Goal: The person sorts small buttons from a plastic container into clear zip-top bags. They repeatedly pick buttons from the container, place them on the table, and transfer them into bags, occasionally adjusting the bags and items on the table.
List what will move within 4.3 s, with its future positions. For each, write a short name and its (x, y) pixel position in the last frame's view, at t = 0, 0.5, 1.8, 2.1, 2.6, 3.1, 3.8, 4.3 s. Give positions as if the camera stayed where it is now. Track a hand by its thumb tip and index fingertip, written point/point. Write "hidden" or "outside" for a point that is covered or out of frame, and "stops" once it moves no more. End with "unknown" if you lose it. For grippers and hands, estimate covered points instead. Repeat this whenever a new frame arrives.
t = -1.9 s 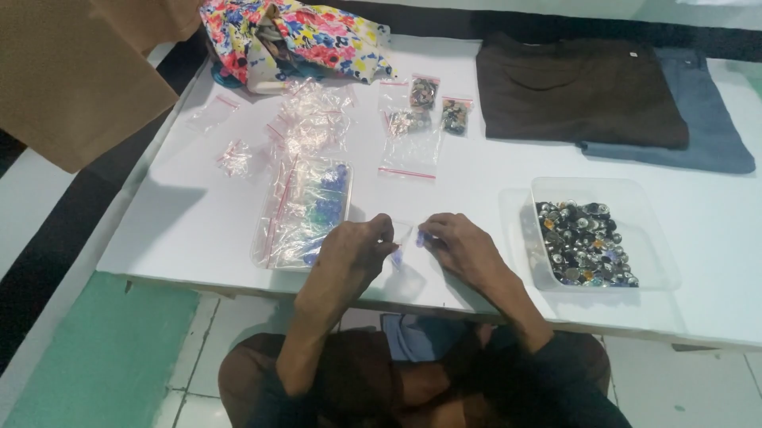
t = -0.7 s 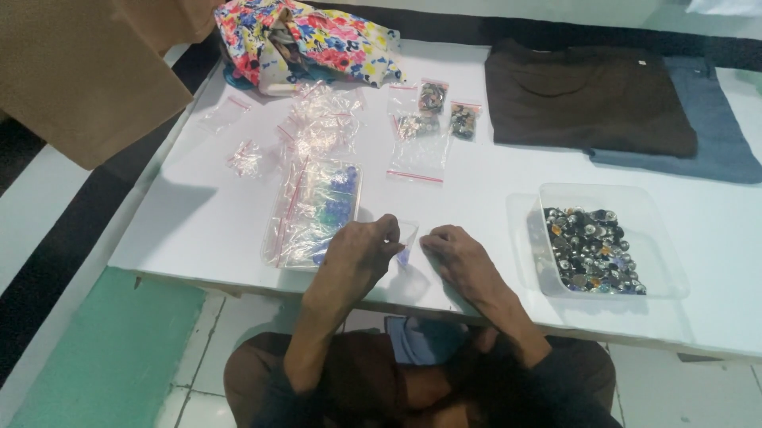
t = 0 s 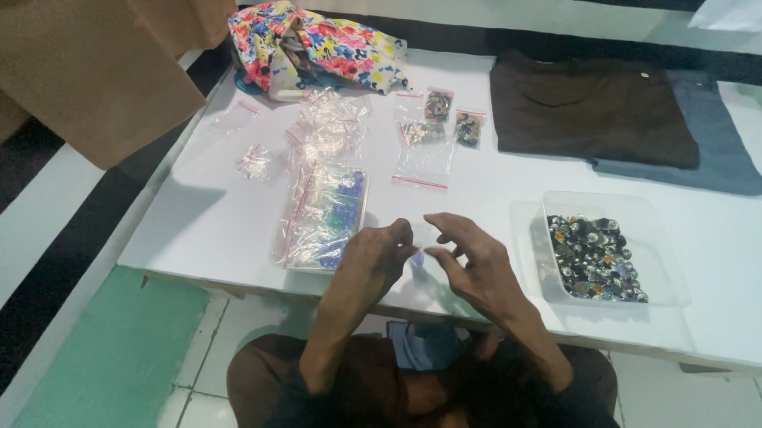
small clear zip bag with blue buttons: (419, 248) (447, 271) (336, 187) (337, 189) (330, 189) (329, 188) (328, 191) (331, 183)
left hand: (413, 253)/(409, 249) (451, 259)/(441, 258) (304, 198)/(298, 185) (307, 201)/(312, 191) (295, 197)/(302, 189) (283, 199)/(287, 188) (268, 200)/(273, 191) (345, 237)/(340, 224)
right hand: (427, 249)/(425, 215) (452, 263)/(448, 214) (337, 233)/(338, 210) (340, 236)/(337, 211) (336, 234)/(336, 200) (336, 234)/(335, 200) (336, 236)/(336, 200) (450, 234)/(455, 204)

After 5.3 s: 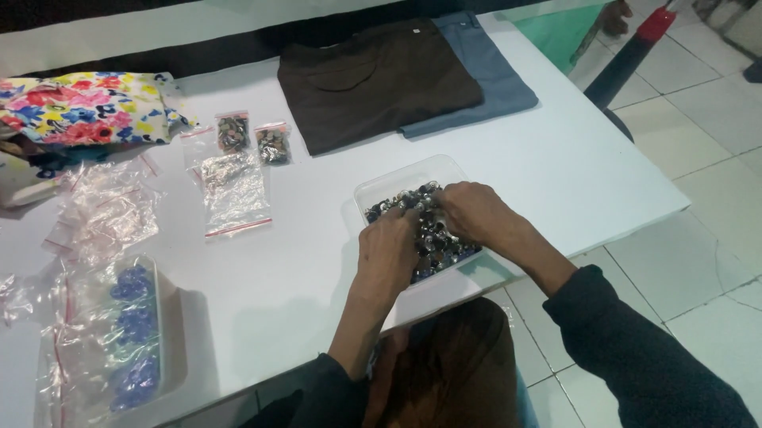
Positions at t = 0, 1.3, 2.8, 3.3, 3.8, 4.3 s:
left hand: (406, 240)/(414, 222) (397, 220)/(398, 210) (413, 228)/(406, 215) (415, 232)/(410, 209) (404, 231)/(407, 220) (398, 223)/(400, 211)
right hand: (446, 211)/(441, 210) (445, 217)/(428, 216) (431, 229)/(416, 211) (424, 225)/(416, 205) (416, 222)/(405, 218) (409, 242)/(417, 262)

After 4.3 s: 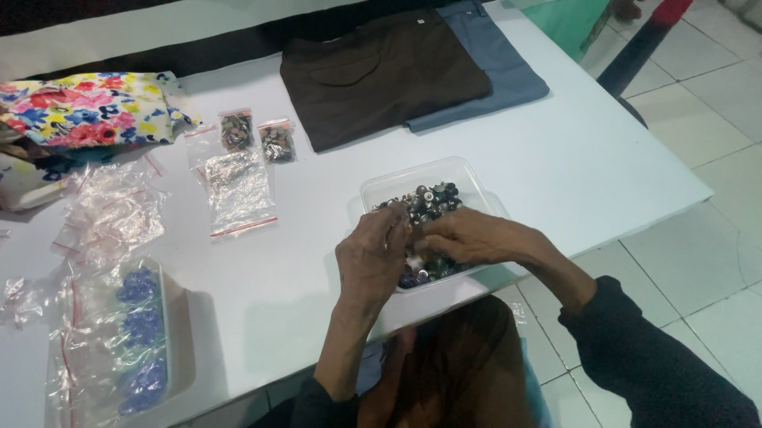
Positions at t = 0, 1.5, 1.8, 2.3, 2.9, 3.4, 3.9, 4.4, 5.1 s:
few small blue buttons: hidden hidden hidden (401, 218) (409, 218) (292, 280) (274, 276) stops
left hand: (403, 221)/(404, 208) (393, 220)/(392, 207) (396, 220)/(392, 208) (402, 222)/(396, 213) (409, 228)/(405, 221) (290, 281)/(285, 277) (274, 283)/(274, 272) stops
right hand: (415, 240)/(424, 260) (408, 250)/(408, 249) (412, 255)/(402, 253) (416, 215)/(404, 210) (414, 217)/(405, 218) (301, 290)/(296, 276) (278, 278)/(280, 272) (280, 280)/(275, 260) (285, 281)/(277, 262)

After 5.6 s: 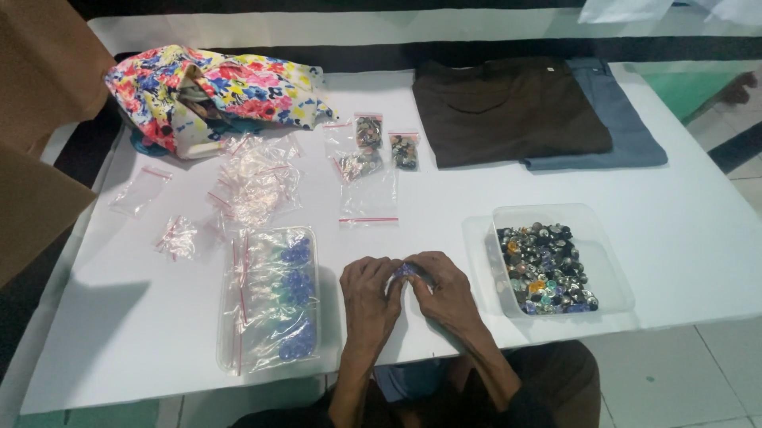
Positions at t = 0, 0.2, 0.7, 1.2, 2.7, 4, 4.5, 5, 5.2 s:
left hand: (401, 278)/(403, 265) (403, 278)/(403, 264) (404, 285)/(403, 259) (543, 271)/(555, 258) (541, 254)/(543, 243) (548, 262)/(554, 255) (554, 262)/(559, 257) (541, 309)/(541, 304) (447, 319)/(445, 314)
right hand: (409, 275)/(407, 260) (410, 274)/(408, 257) (426, 304)/(433, 272) (576, 293)/(570, 291) (572, 248)/(552, 241) (564, 257)/(547, 262) (567, 248)/(555, 267) (539, 310)/(524, 288) (447, 321)/(438, 304)

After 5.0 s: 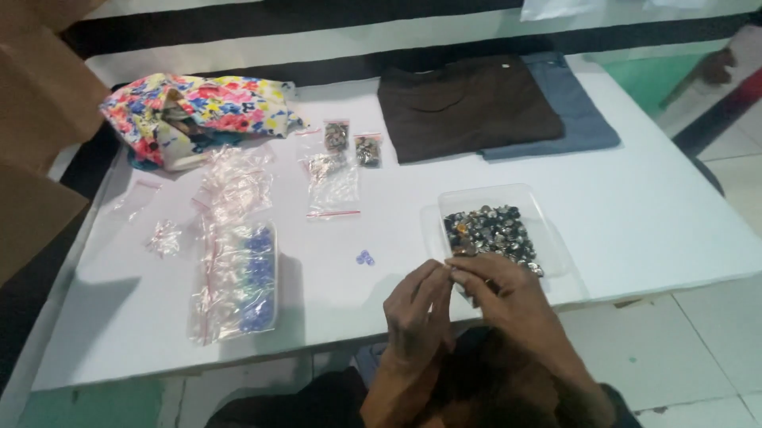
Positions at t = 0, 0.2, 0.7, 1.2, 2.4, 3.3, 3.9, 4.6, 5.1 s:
few small blue buttons: hidden (382, 287) (360, 272) stops
left hand: (452, 275)/(448, 269) (383, 293)/(379, 288) (361, 283)/(357, 259) (360, 277)/(351, 260) (471, 244)/(485, 222) (491, 238)/(495, 230) (481, 233)/(489, 227) stops
right hand: (458, 278)/(447, 260) (388, 297)/(382, 283) (372, 278)/(366, 253) (373, 272)/(369, 247) (489, 229)/(489, 226) (518, 265)/(506, 272) (518, 234)/(509, 228) (519, 261)/(505, 266) (518, 252)/(510, 250)

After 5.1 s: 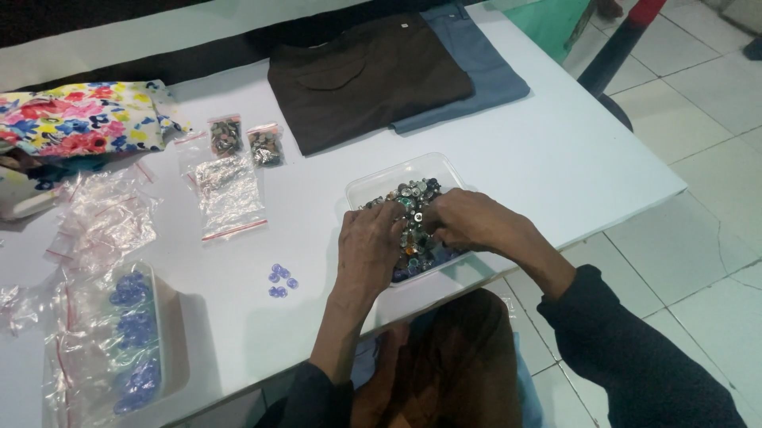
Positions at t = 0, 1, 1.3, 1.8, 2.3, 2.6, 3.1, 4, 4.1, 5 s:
few small blue buttons: hidden hidden hidden hidden hidden hidden hidden (391, 196) (375, 210) (280, 298)
left hand: (400, 223)/(402, 215) (398, 217)/(400, 211) (397, 219)/(400, 211) (395, 222)/(399, 214) (398, 219)/(399, 213) (397, 221)/(399, 213) (398, 225)/(401, 209) (391, 212)/(390, 202) (370, 222)/(366, 216) (276, 308)/(269, 296)
right hand: (439, 233)/(431, 231) (446, 215)/(427, 209) (434, 223)/(417, 223) (416, 205)/(413, 201) (438, 203)/(428, 198) (414, 219)/(411, 210) (425, 214)/(420, 196) (391, 202)/(392, 192) (380, 209)/(380, 202) (296, 306)/(291, 288)

